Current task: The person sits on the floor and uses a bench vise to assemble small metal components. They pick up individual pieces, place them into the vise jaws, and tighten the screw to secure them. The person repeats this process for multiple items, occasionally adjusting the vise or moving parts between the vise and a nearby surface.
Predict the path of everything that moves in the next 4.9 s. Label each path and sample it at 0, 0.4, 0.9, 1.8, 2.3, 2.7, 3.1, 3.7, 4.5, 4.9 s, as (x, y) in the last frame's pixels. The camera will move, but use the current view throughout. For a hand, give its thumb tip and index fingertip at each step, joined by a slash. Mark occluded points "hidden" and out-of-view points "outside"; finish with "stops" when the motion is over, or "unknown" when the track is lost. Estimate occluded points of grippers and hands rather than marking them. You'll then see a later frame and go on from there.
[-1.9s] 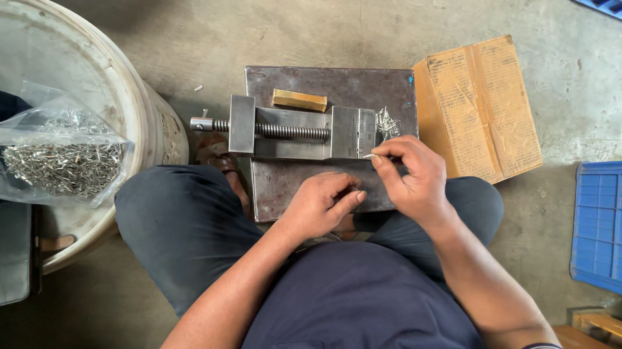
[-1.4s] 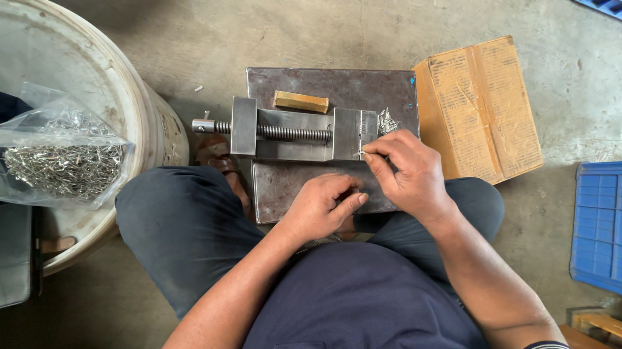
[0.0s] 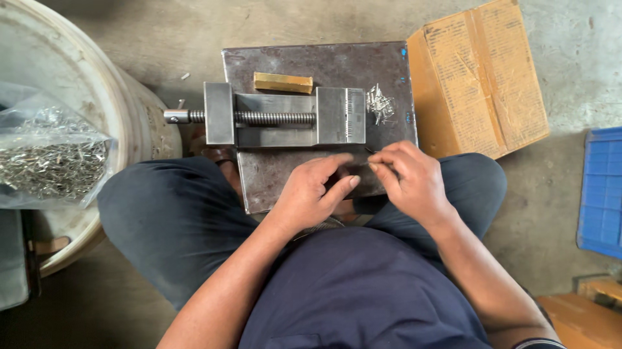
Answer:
small metal pin: (370, 152) (356, 173) (359, 138) hidden hidden hidden hidden hidden hidden hidden
small metal pin: hidden hidden hidden (378, 151) (372, 151) (368, 159) (362, 168) (353, 173) (358, 140) (354, 139)
left hand: (355, 181)/(351, 162) (352, 176)/(350, 179) (354, 181)/(350, 153) (352, 179)/(350, 162) (352, 181)/(349, 165) (355, 184)/(354, 160) (346, 184)/(347, 173) (347, 178)/(341, 177) (352, 184)/(350, 148) (352, 184)/(350, 148)
right hand: (374, 163)/(375, 158) (361, 174)/(363, 168) (368, 137)/(370, 132) (401, 143)/(402, 136) (376, 154)/(379, 151) (377, 164)/(378, 161) (368, 164)/(366, 162) (360, 173)/(361, 166) (366, 140)/(368, 136) (360, 140)/(362, 136)

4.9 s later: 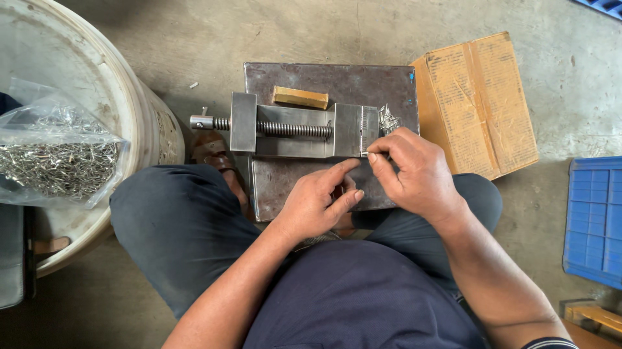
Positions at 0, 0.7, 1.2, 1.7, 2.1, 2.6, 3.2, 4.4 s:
small metal pin: hidden (358, 187) (360, 187) (359, 188) (362, 155) (358, 156) hidden hidden
small metal pin: hidden hidden hidden hidden hidden hidden (391, 168) (397, 154)
left hand: (361, 196)/(359, 162) (354, 185)/(352, 169) (360, 198)/(355, 186) (359, 197)/(354, 193) (360, 199)/(359, 167) (361, 199)/(361, 162) (357, 195)/(355, 174) (360, 192)/(355, 175)
right hand: (372, 154)/(373, 151) (364, 193)/(364, 184) (365, 187)/(368, 182) (366, 190)/(369, 185) (369, 155)/(374, 150) (366, 157)/(367, 151) (409, 139)/(407, 133) (391, 162)/(393, 155)

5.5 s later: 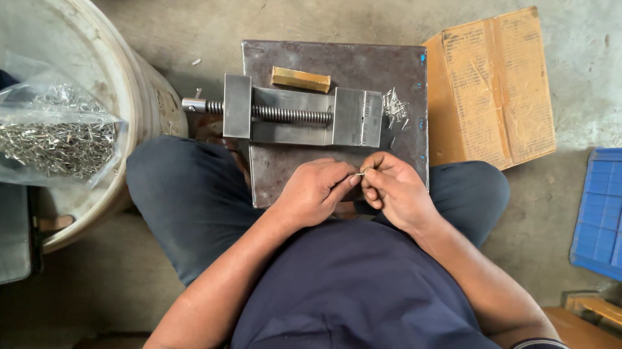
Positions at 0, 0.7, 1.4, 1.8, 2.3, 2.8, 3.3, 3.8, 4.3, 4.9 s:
small metal pin: (360, 174) (362, 152) (360, 151) (356, 151) hidden hidden hidden hidden hidden hidden
small metal pin: hidden hidden hidden hidden hidden (388, 151) (385, 151) (358, 180) (354, 182) (362, 153)
left hand: (357, 180)/(351, 178) (354, 190)/(355, 159) (354, 191)/(356, 161) (354, 192)/(357, 157) (351, 188)/(352, 155) (354, 190)/(357, 155) (355, 191)/(356, 150) (354, 186)/(354, 178) (352, 190)/(349, 188) (353, 193)/(354, 159)
right hand: (370, 171)/(367, 170) (373, 152)/(377, 148) (369, 152)/(372, 149) (365, 151)/(365, 143) (406, 149)/(408, 145) (389, 156)/(392, 147) (390, 156)/(392, 152) (366, 178)/(361, 180) (360, 183)/(362, 179) (368, 154)/(372, 151)

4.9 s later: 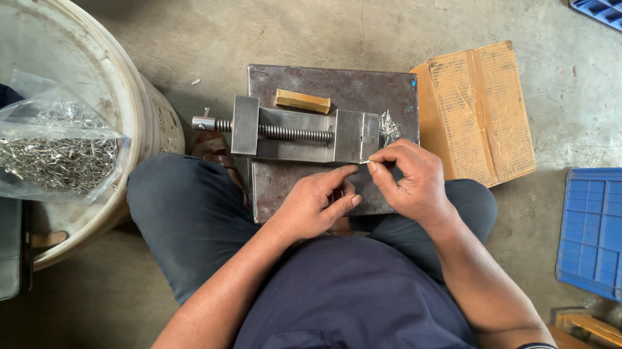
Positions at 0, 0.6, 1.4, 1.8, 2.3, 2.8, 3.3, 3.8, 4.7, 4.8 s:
left hand: (356, 200)/(357, 168) (356, 201)/(357, 168) (355, 201)/(359, 167) (356, 198)/(360, 166) (356, 193)/(352, 157) (154, 130)/(135, 123) (177, 114)/(170, 107) (169, 94)/(198, 102) (194, 99)/(208, 107) (201, 99)/(211, 101)
right hand: (371, 162)/(376, 160) (369, 162)/(374, 159) (397, 158)/(399, 153) (396, 168)/(398, 165) (396, 169)/(401, 159) (354, 163)/(378, 100) (357, 173)/(373, 106) (343, 171)/(359, 130) (346, 172)/(368, 105) (344, 172)/(367, 106)

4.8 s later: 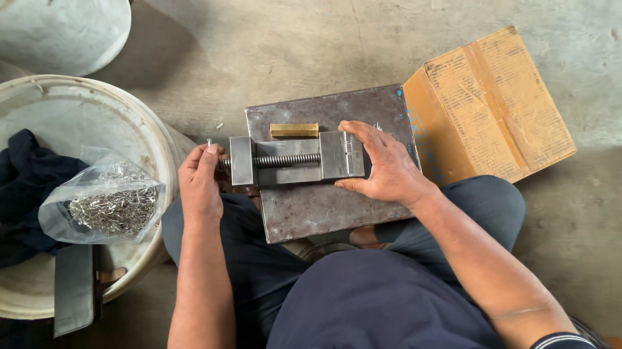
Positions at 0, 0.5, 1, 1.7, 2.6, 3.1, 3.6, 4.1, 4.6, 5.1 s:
steel screw vise: (291, 160) (292, 159) (299, 162) (300, 157) (289, 155) (286, 154) (285, 156) (284, 158) (282, 150) (281, 150)
brass hexagonal bar: (294, 130) (294, 130) (294, 130) (291, 125) (351, 112) (356, 110) (344, 132) (349, 136) (365, 147) (368, 148)
left hand: (211, 145)/(220, 145) (217, 137)/(224, 151) (219, 130)/(217, 148) (217, 128)/(220, 146) (212, 122)/(213, 146) (207, 120)/(204, 150) (208, 124)/(206, 151) (207, 127)/(207, 154) (212, 118)/(213, 141) (209, 120)/(211, 143)
right hand: (339, 187)/(344, 125) (341, 185)/(347, 126) (341, 190)/(348, 123) (291, 134)/(281, 114) (355, 62)/(354, 97) (365, 80)/(361, 112) (349, 98)/(343, 124) (362, 110)/(358, 136) (352, 123)/(353, 146) (355, 136)/(354, 157)

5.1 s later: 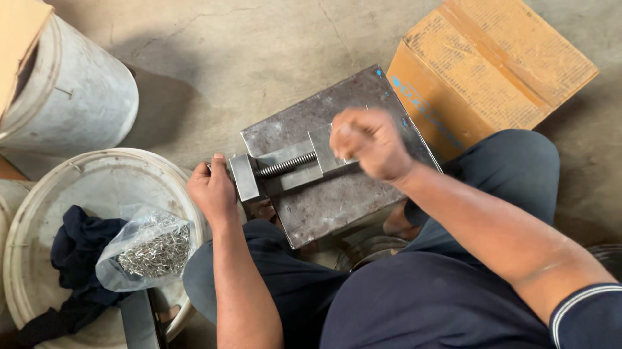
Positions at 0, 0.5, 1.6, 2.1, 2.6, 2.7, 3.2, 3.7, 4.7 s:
brass hexagonal bar: (355, 141) (345, 130) (285, 129) (285, 145) stops
left hand: (217, 155)/(222, 175) (211, 158)/(216, 182) (207, 158)/(224, 170) (214, 155)/(226, 177) (207, 159)/(221, 192) (210, 163)/(224, 187) (203, 167)/(219, 176) (205, 182)/(202, 174) (206, 182)/(183, 167)
right hand: (338, 133)/(347, 153) (338, 103)/(346, 131) (277, 145)/(278, 131) (334, 181)/(316, 115) (338, 183)/(328, 122) stops

